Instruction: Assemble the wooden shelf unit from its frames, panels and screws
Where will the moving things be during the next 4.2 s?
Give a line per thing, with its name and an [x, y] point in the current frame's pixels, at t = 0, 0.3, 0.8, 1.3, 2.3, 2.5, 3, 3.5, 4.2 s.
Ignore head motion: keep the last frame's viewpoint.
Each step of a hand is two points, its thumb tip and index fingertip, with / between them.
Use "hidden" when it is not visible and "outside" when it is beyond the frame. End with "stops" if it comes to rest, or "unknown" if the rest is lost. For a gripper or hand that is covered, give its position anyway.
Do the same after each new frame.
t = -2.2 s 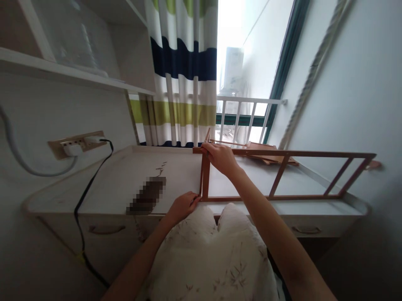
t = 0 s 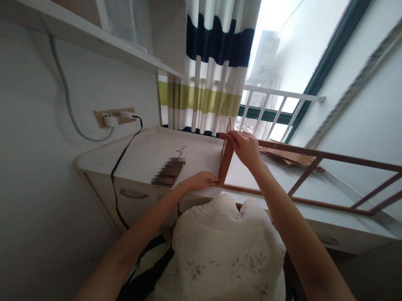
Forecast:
left hand: [215, 184]/[219, 183] [214, 184]/[219, 182] [214, 184]/[219, 182] [214, 184]/[219, 182] [213, 183]/[217, 183] [213, 182]/[217, 182] [214, 178]/[218, 178] [214, 179]/[218, 178] [205, 172]/[212, 170]
right hand: [231, 135]/[228, 136] [232, 136]/[227, 136] [237, 147]/[229, 141] [236, 173]/[228, 168] [217, 176]/[224, 168] [215, 178]/[222, 176] [220, 181]/[222, 178] stops

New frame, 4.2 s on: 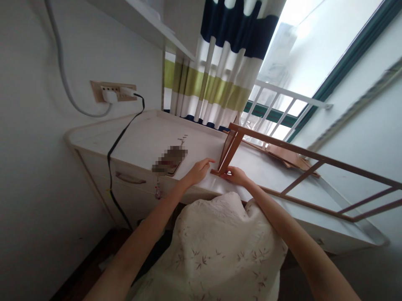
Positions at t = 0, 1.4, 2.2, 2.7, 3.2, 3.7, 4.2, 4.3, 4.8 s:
left hand: [209, 164]/[216, 163] [217, 177]/[218, 177] [218, 176]/[217, 166] [219, 176]/[220, 166] [219, 177]/[223, 159] [219, 178]/[227, 154] [220, 177]/[225, 163] [220, 177]/[224, 164] [220, 177]/[223, 168]

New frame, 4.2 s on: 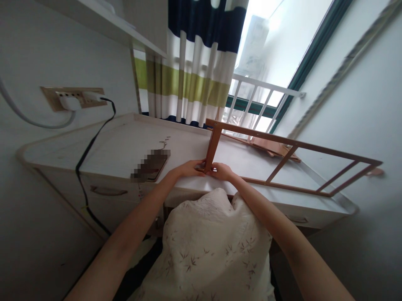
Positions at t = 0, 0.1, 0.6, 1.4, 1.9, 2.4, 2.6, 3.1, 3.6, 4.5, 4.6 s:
wooden ladder-style side frame: [281, 165] [281, 164] [281, 164] [281, 165] [281, 164] [281, 164] [281, 164] [281, 165] [280, 165] [284, 170] [288, 176]
wooden shelf panel: [211, 144] [212, 144] [212, 143] [212, 144] [212, 143] [212, 144] [212, 144] [212, 143] [211, 142] [183, 147] [183, 147]
left hand: [206, 176]/[210, 161] [205, 176]/[209, 162] [205, 176]/[208, 166] [206, 176]/[209, 167] [206, 175]/[208, 167] [204, 176]/[208, 167] [204, 175]/[208, 167] [205, 175]/[208, 168] [204, 174]/[203, 169] stops
right hand: [207, 173]/[208, 170] [208, 173]/[209, 170] [207, 172]/[209, 168] [207, 173]/[208, 169] [207, 173]/[209, 170] [208, 172]/[210, 170] [208, 172]/[210, 169] [208, 172]/[209, 169] [208, 172]/[210, 169] [212, 173]/[214, 163] [209, 172]/[211, 159]

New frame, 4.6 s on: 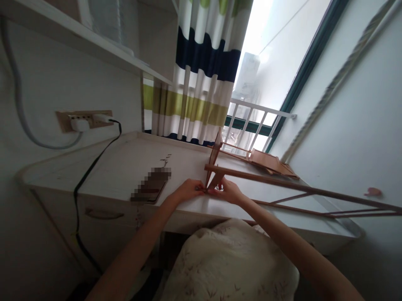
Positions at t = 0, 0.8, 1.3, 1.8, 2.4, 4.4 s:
wooden ladder-style side frame: [291, 197] [291, 198] [290, 195] [284, 195] [279, 195] [254, 191]
left hand: [204, 194]/[204, 190] [204, 193]/[203, 189] [204, 193]/[205, 190] [203, 197]/[205, 192] [163, 266]/[173, 250] outside
right hand: [211, 193]/[213, 179] [209, 186]/[209, 187] [209, 183]/[210, 185] [209, 182]/[210, 186] [208, 181]/[212, 188] [207, 178]/[211, 184]

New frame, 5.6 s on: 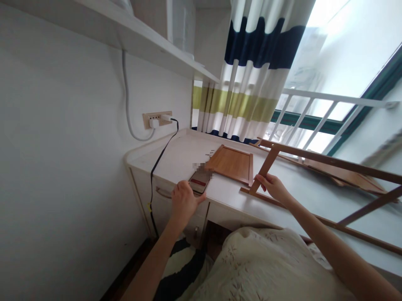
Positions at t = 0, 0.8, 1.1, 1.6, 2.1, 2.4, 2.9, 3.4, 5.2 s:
wooden ladder-style side frame: [363, 211] [355, 211] [352, 212] [352, 213] [350, 213] [350, 214] [350, 213] [350, 213] [371, 205]
smartphone with charm: [200, 179] [184, 193] [184, 190] [190, 197] [194, 206] [195, 207] [191, 206] [192, 206] hidden
left hand: [204, 193]/[189, 187] [189, 210]/[171, 205] [187, 203]/[168, 202] [165, 199]/[169, 206] [163, 220]/[168, 221] [163, 221]/[168, 223] [159, 217]/[166, 220] [161, 214]/[169, 219] unknown

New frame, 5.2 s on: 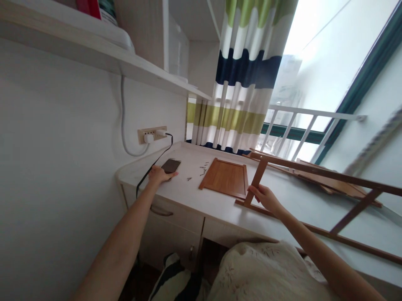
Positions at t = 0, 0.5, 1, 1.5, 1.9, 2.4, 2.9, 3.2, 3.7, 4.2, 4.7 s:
wooden ladder-style side frame: [354, 213] [352, 212] [352, 210] [357, 210] [347, 201] [312, 190] [283, 189] hidden hidden hidden [249, 207]
wooden shelf panel: [225, 178] [225, 178] [225, 178] [225, 178] [225, 178] [225, 178] [225, 178] [225, 178] [226, 176] [227, 178] [233, 175]
right hand: [250, 186]/[250, 193] [250, 186]/[250, 193] [250, 187]/[250, 194] [250, 187]/[250, 192] [251, 185]/[253, 192] [251, 188]/[250, 194] [256, 192]/[253, 190] [233, 180]/[228, 177] [209, 186]/[208, 183] [202, 189]/[202, 183] [212, 184]/[210, 181]

